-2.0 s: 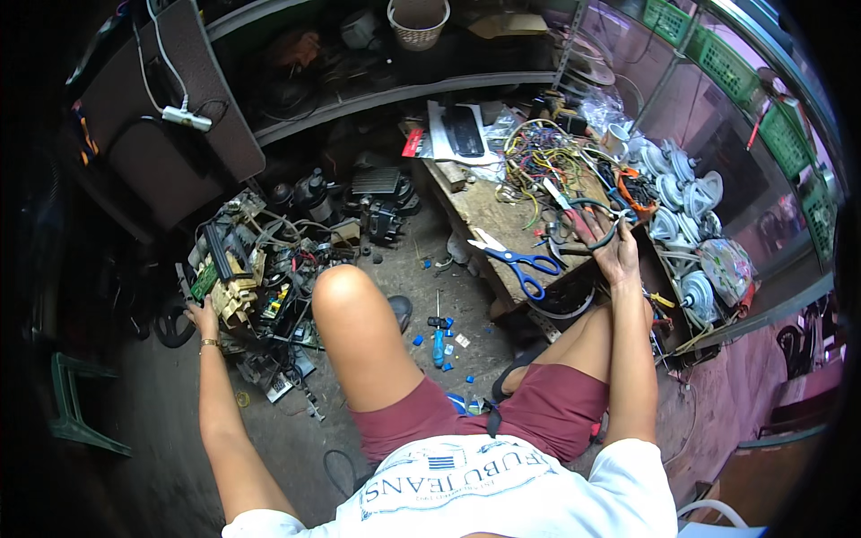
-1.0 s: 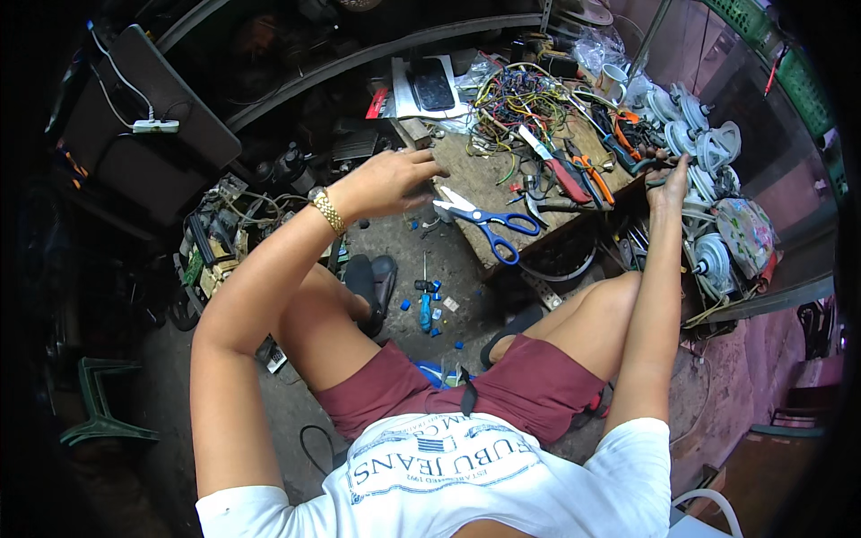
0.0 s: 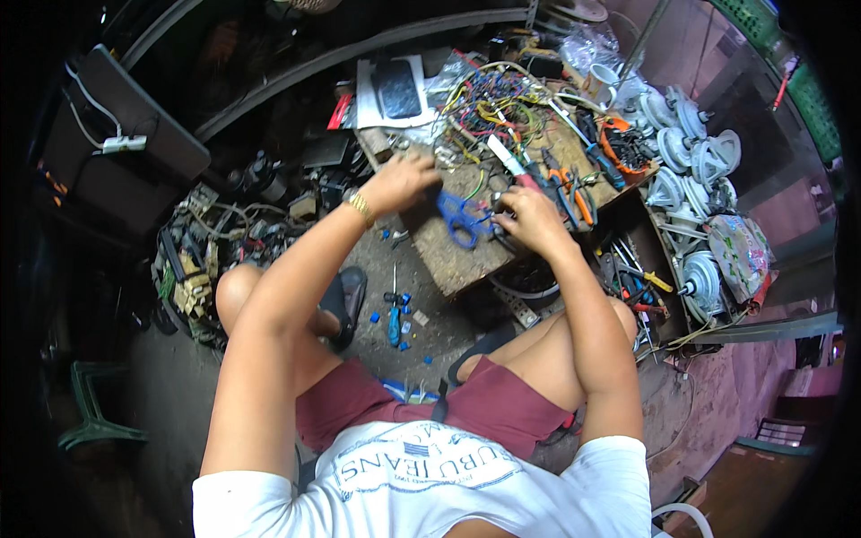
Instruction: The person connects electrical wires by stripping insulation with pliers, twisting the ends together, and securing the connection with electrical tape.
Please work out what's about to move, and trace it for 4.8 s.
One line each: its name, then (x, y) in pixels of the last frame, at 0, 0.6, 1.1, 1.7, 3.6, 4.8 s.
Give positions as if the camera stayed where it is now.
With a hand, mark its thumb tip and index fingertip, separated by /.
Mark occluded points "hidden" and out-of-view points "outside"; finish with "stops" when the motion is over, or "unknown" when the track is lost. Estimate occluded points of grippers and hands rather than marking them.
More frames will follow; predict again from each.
blue-handled scissors: (455, 214) (448, 182) stops
red utility knife: (517, 171) (517, 171) (517, 171) (517, 171) (359, 186) (490, 160)
blue-handled screwdriver: (394, 320) (394, 320) (399, 314) (434, 266) (585, 170) (585, 170)
left hand: (421, 197)/(438, 178) (361, 249)/(344, 243) (407, 331)/(390, 314) (429, 278)/(433, 260) (367, 166)/(379, 163) (401, 188)/(400, 185)
right hand: (500, 219)/(509, 208) (527, 194)/(528, 176) (564, 211)/(565, 191) (432, 287)/(439, 258) (439, 242)/(429, 190) (527, 165)/(526, 160)

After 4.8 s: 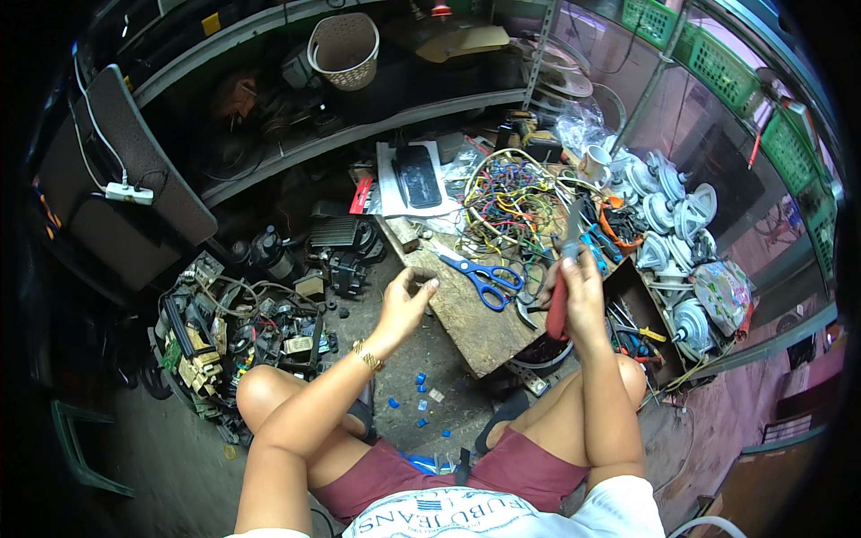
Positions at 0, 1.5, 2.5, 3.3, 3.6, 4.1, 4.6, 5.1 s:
blue-handled scissors: (480, 274) (480, 274) (470, 267) (461, 318) (445, 328) (461, 365) (505, 306) (525, 261)
red utility knife: (564, 276) (537, 308) (472, 308) stops
short yellow wire: hidden (496, 294) (363, 274) (400, 296) (395, 315) (418, 343) (405, 326) (458, 325)
left hand: (440, 281)/(436, 277) (426, 293)/(463, 326) (375, 285)/(380, 279) (398, 306)/(404, 310) (403, 322)/(397, 333) (419, 357)/(413, 363) (404, 339)/(409, 338) (453, 331)/(446, 326)
right hand: (562, 262)/(557, 256) (528, 280)/(525, 288) (499, 277)/(495, 264) (460, 352)/(465, 307) (456, 364)/(456, 321) (468, 391)/(466, 360) (507, 332)/(511, 299) (467, 326)/(473, 324)

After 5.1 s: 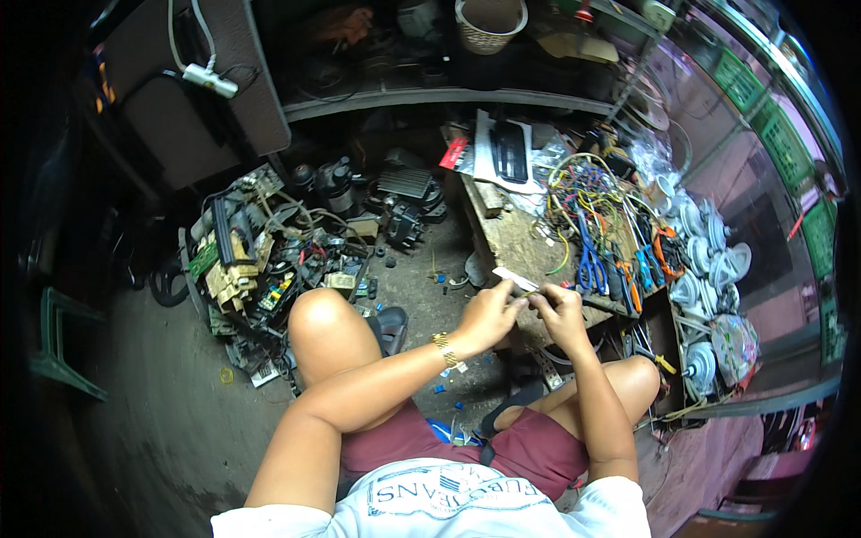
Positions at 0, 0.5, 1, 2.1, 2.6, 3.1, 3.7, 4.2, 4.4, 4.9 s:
red utility knife: (523, 282) (523, 282) (535, 291) (538, 301) (513, 299) (514, 303) (512, 301) (517, 298) (526, 293) (529, 290)
short yellow wire: (525, 296) (536, 291) (475, 255) (507, 275) (522, 277) (521, 281) (516, 283) (512, 289) stops
left hand: (520, 300)/(513, 295) (522, 300)/(518, 290) (471, 270)/(469, 267) (502, 284)/(498, 286) (501, 291)/(502, 285) (498, 301)/(499, 293) (494, 305)/(496, 298) (489, 312)/(486, 311) (490, 314)/(486, 314) (490, 319)/(486, 318)
right hand: (532, 299)/(537, 299) (552, 275)/(547, 282) (539, 297)/(544, 282) (542, 283)/(533, 282) (513, 297)/(514, 286) (514, 300)/(514, 293) (511, 299)/(510, 291) (516, 294)/(514, 286) (526, 287)/(524, 281) (533, 285)/(532, 278)

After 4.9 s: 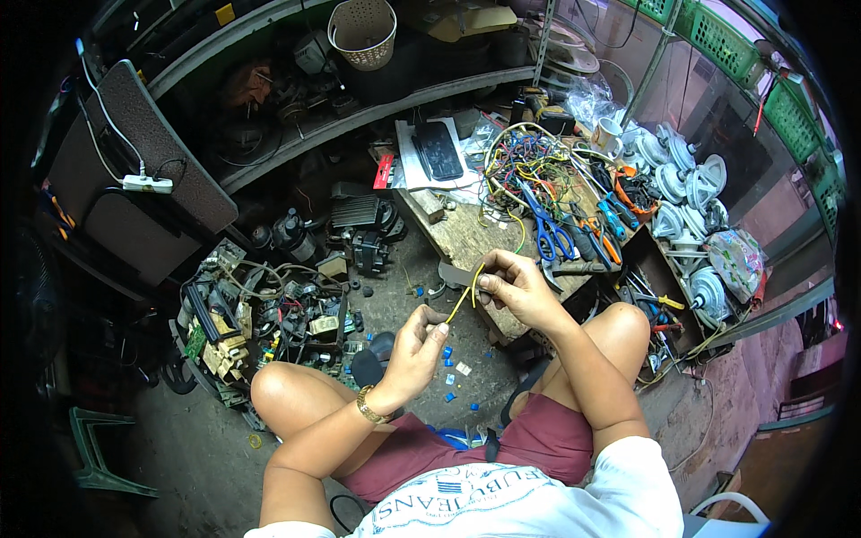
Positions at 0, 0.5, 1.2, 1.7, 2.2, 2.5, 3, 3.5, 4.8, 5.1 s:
red utility knife: (480, 285) (516, 286) (509, 288) (522, 311) (509, 320) (514, 309) (512, 301) (524, 289) (520, 276) (504, 277)
short yellow wire: (465, 292) (444, 300) (470, 293) (483, 293) (480, 285) (480, 278) (475, 281) (490, 267) (486, 276) (488, 274)
left hand: (447, 326)/(444, 325) (432, 325)/(429, 326) (463, 301)/(461, 305) (473, 295)/(470, 290) (478, 296)/(475, 282) (460, 278)/(462, 276) (463, 276)/(463, 279) (468, 274)/(458, 255) (479, 283)/(474, 275) (489, 283)/(480, 285)
right hand: (479, 279)/(477, 273) (501, 281)/(496, 261) (476, 288)/(478, 286) (492, 286)/(487, 288) (487, 279)/(483, 288) (499, 264)/(493, 270) (491, 261)/(497, 267) (493, 254)/(497, 259) (492, 272)/(499, 271) (490, 264)/(494, 269)

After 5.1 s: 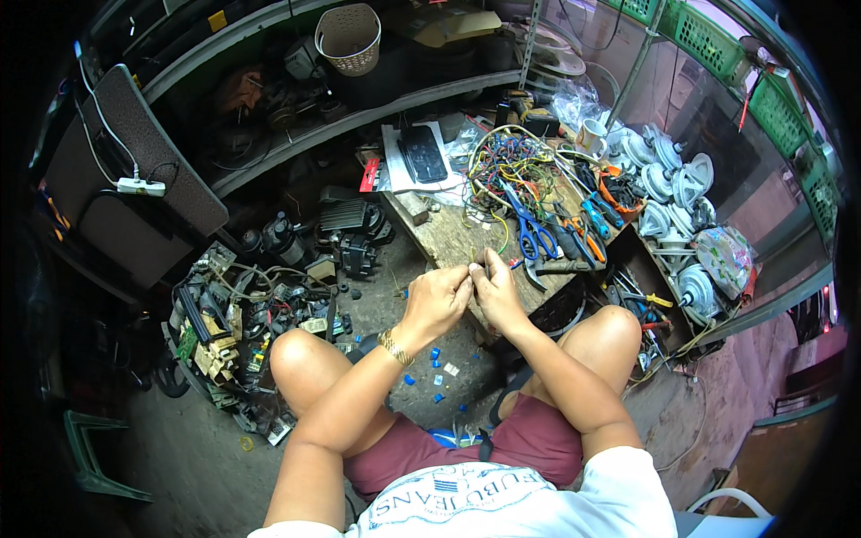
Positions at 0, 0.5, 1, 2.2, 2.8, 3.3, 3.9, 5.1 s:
red utility knife: (487, 276) (487, 277) (499, 235) (505, 275) (467, 255) (485, 275) (467, 285) (493, 306)
short yellow wire: (471, 273) (475, 273) (483, 277) (418, 254) (440, 257) (444, 267) (437, 280) (460, 265)
left hand: (471, 282)/(463, 284) (478, 298)/(468, 302) (481, 328)/(466, 332) (386, 238)/(388, 258) (436, 258)/(436, 267) (443, 265)/(441, 246) (444, 283)/(447, 288) (451, 263)/(456, 257)
right hand: (472, 263)/(477, 268) (473, 250)/(475, 252) (494, 225)/(501, 219) (458, 242)/(458, 238) (444, 261)/(445, 258) (453, 257)/(454, 256) (464, 284)/(455, 272) (473, 264)/(475, 281)

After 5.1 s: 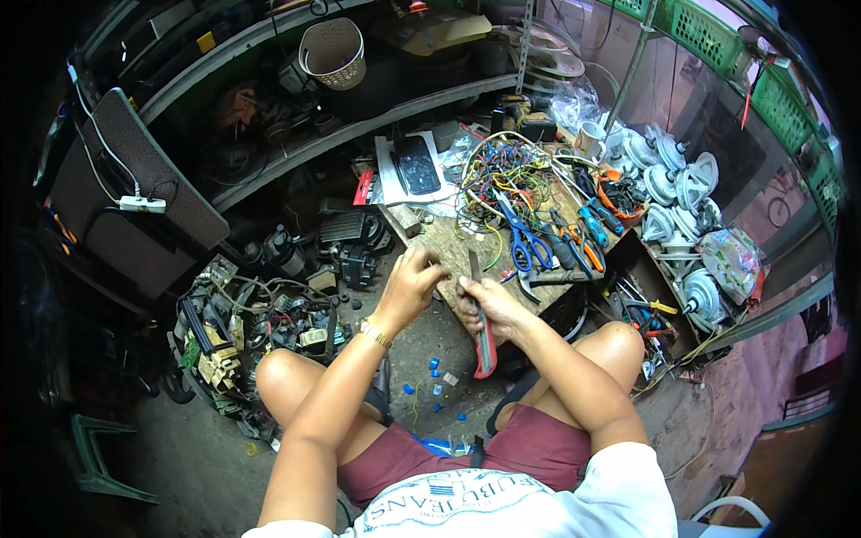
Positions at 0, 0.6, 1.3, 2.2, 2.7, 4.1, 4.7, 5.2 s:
red utility knife: (482, 320) (553, 274) (532, 252) (485, 318) (466, 275) (501, 287) (492, 291) (491, 286)
yellow-green wire: (498, 245) (498, 245) (498, 245) (445, 290) (441, 281) (470, 284) (464, 280) (474, 272)
left hand: (439, 276)/(443, 270) (441, 235)/(434, 225) (468, 233)/(464, 233) (424, 300)/(433, 293) (429, 292)/(431, 291) (456, 304)/(454, 310) (448, 297)/(447, 287) (462, 305)/(454, 296)
right hand: (461, 277)/(464, 295) (558, 222)/(551, 214) (513, 245)/(514, 228) (453, 288)/(465, 301) (459, 283)/(461, 275) (485, 254)/(481, 267) (477, 250)/(477, 262) (472, 245)/(471, 258)

